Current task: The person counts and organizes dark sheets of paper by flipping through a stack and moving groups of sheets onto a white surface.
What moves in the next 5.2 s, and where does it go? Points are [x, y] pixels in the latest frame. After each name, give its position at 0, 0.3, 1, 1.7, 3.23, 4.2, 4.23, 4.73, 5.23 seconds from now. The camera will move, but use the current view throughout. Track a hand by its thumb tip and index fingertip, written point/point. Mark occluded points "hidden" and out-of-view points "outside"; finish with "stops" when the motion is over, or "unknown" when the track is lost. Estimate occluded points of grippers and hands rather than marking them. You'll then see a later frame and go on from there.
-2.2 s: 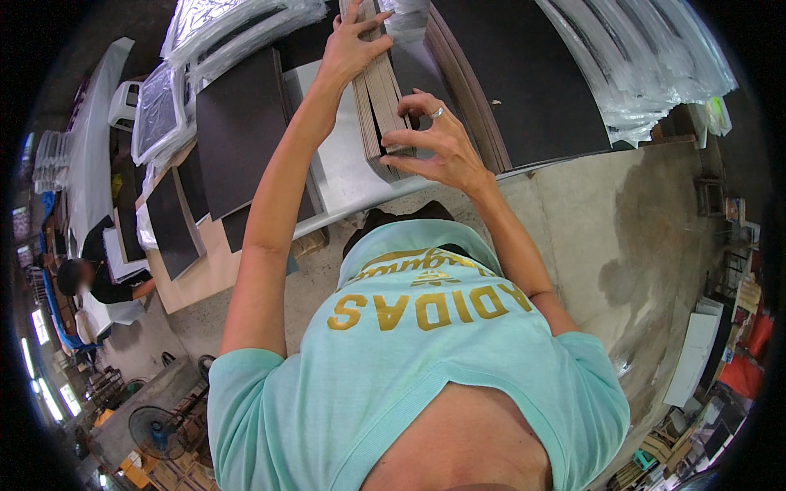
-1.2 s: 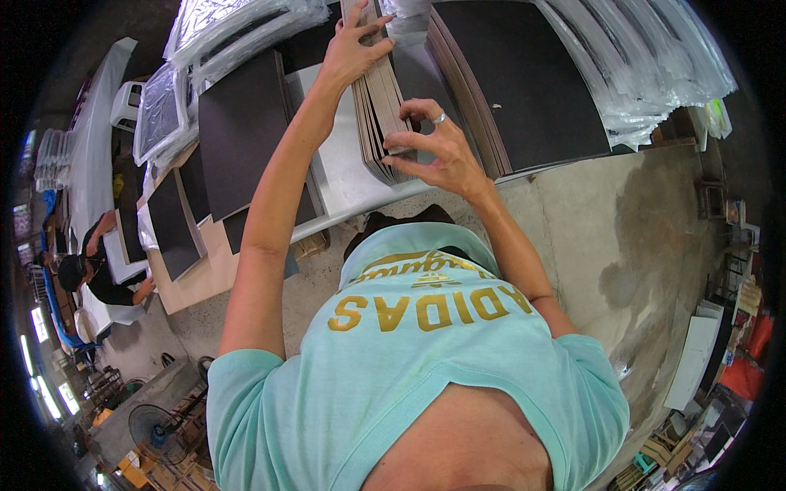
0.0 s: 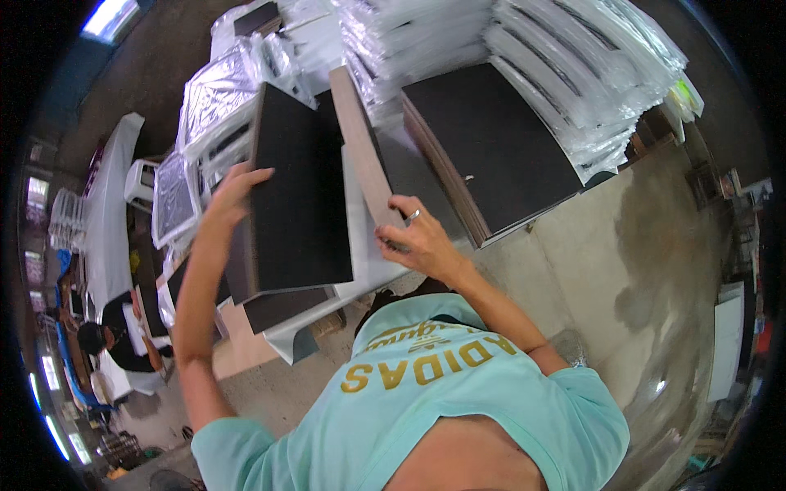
stack of dark sheets: [366, 157] [382, 145] [384, 182] [391, 150] [246, 252] [255, 243] stops
thin bunch of dark sheets: [292, 190] [234, 128] [491, 137] [491, 137] [491, 137] [491, 137] [491, 137] hidden hidden
left hand: [269, 171]/[271, 170] [114, 138]/[130, 116] [428, 98]/[405, 72] [354, 67]/[377, 73] [274, 152]/[275, 153] [278, 149]/[270, 128] [290, 149]/[281, 127] [435, 132]/[416, 129] [441, 146]/[417, 139]
right hand: [383, 246]/[383, 234] [378, 247]/[380, 236] [386, 241]/[388, 226] [409, 240]/[444, 218] [270, 315]/[275, 315] [314, 304]/[315, 302] [336, 284]/[335, 281] [560, 154]/[568, 162] [557, 161]/[565, 169]

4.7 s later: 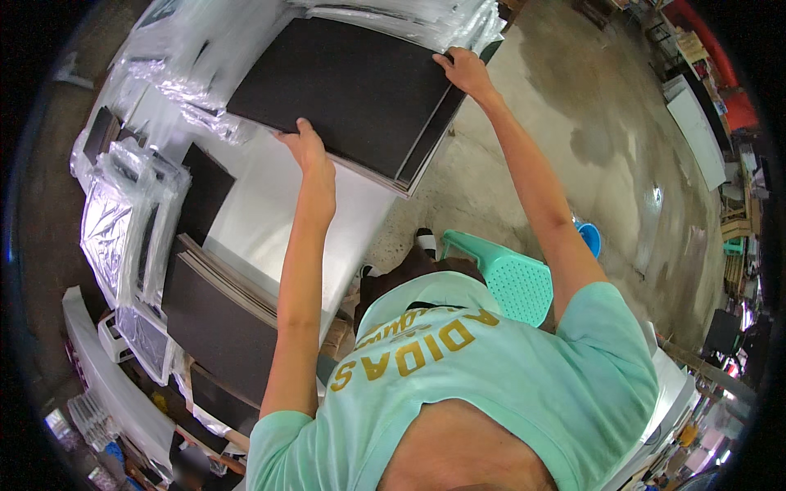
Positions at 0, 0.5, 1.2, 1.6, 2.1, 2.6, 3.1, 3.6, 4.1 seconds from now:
stack of dark sheets: [344, 96] [353, 99] [352, 157] [341, 152] [291, 198] [300, 241] [308, 234] [306, 244] [306, 243]
left hand: [299, 118]/[282, 126] [312, 128]/[288, 135] [286, 166]/[292, 165] [292, 186]/[295, 180] [222, 179]/[219, 169] [252, 174]/[229, 159] [248, 187]/[227, 189] unknown
right hand: [435, 56]/[448, 58] [436, 65]/[449, 67] [419, 173]/[433, 172] [388, 211]/[411, 181] [317, 257]/[325, 191] [389, 290]/[352, 268] [384, 267]/[359, 263] stops

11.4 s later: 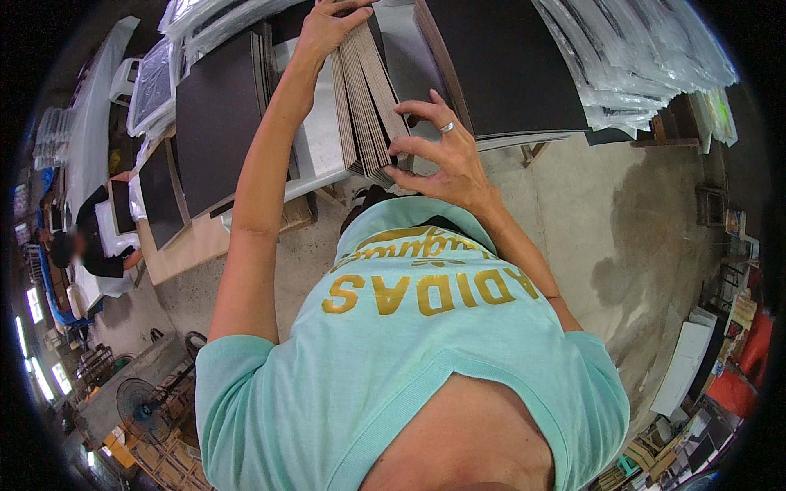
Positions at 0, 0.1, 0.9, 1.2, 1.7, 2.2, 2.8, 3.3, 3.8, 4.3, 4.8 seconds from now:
stack of dark sheets: [365, 96] [365, 96] [369, 96] [368, 96] [369, 95] [368, 95] [369, 96] [371, 95] [368, 96] [374, 69] [383, 63]
thin bunch of dark sheets: hidden hidden hidden hidden hidden hidden hidden hidden hidden [351, 92] [339, 75]
right hand: [394, 169]/[396, 154] [396, 167]/[395, 155] [387, 177]/[390, 157] [389, 174]/[391, 159] [390, 174]/[391, 157] [393, 172]/[376, 156] [393, 173]/[379, 161] [388, 181]/[384, 158] [390, 178]/[383, 160] [396, 182]/[387, 161] [404, 179]/[386, 151]

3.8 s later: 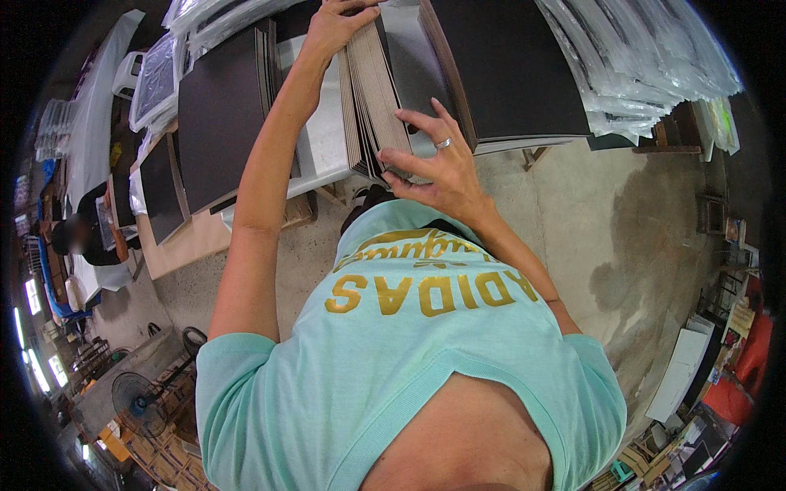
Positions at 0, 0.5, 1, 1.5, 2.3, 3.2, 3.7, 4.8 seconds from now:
stack of dark sheets: [371, 96] [378, 68] [387, 62] [389, 56] [401, 115] [396, 47] [417, 67] [264, 85]
thin bunch of dark sheets: hidden [355, 91] [343, 73] [304, 79] outside [499, 42] stops
left hand: [375, 21]/[361, 9] outside [365, 5]/outside [321, 38]/[312, 34] unknown
right hand: [390, 177]/[384, 160] [396, 182]/[388, 160] [404, 179]/[387, 150] [402, 182]/[392, 155] [389, 185]/[382, 162] [396, 172]/[410, 143] [412, 169]/[454, 174] [319, 125]/[303, 132]

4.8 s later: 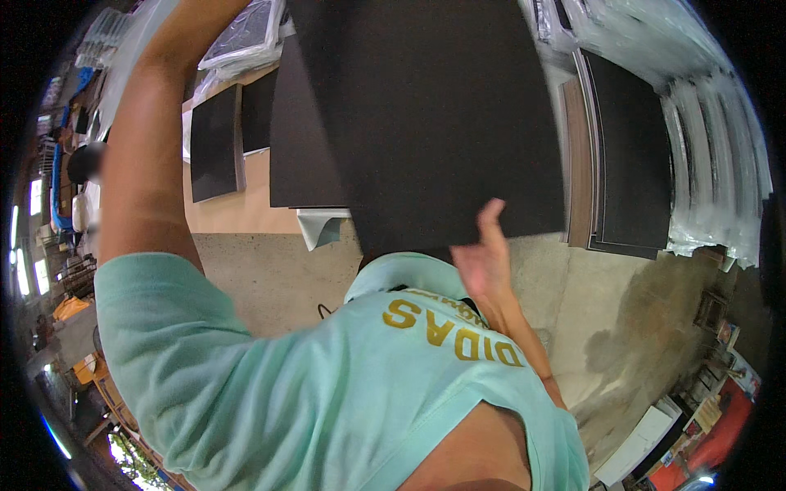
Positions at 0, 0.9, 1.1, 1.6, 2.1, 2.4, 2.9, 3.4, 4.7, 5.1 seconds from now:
stack of dark sheets: [430, 110] [345, 91] [345, 89] [352, 84] stops
stack of dark sheets: [587, 166] [587, 166] [587, 166] [587, 166] [587, 166] [611, 162] [606, 167] [601, 170] [559, 140] [528, 142]
left hand: [210, 50]/[224, 39] [376, 16]/[378, 6] [380, 19]/[389, 4] [408, 95]/[401, 43] [573, 122]/[541, 92] [594, 140]/[581, 128] [588, 140]/[575, 129] [584, 141]/[576, 148] [545, 106]/[530, 67] [571, 117]/[576, 78]
right hand: [492, 204]/[462, 191] [335, 151]/[308, 158] [330, 151]/[308, 166] [353, 238]/[349, 241] [668, 222]/[668, 218] [654, 217]/[650, 227] [644, 226]/[641, 236] [643, 211]/[630, 230] [572, 124]/[603, 131] [559, 189]/[561, 150]

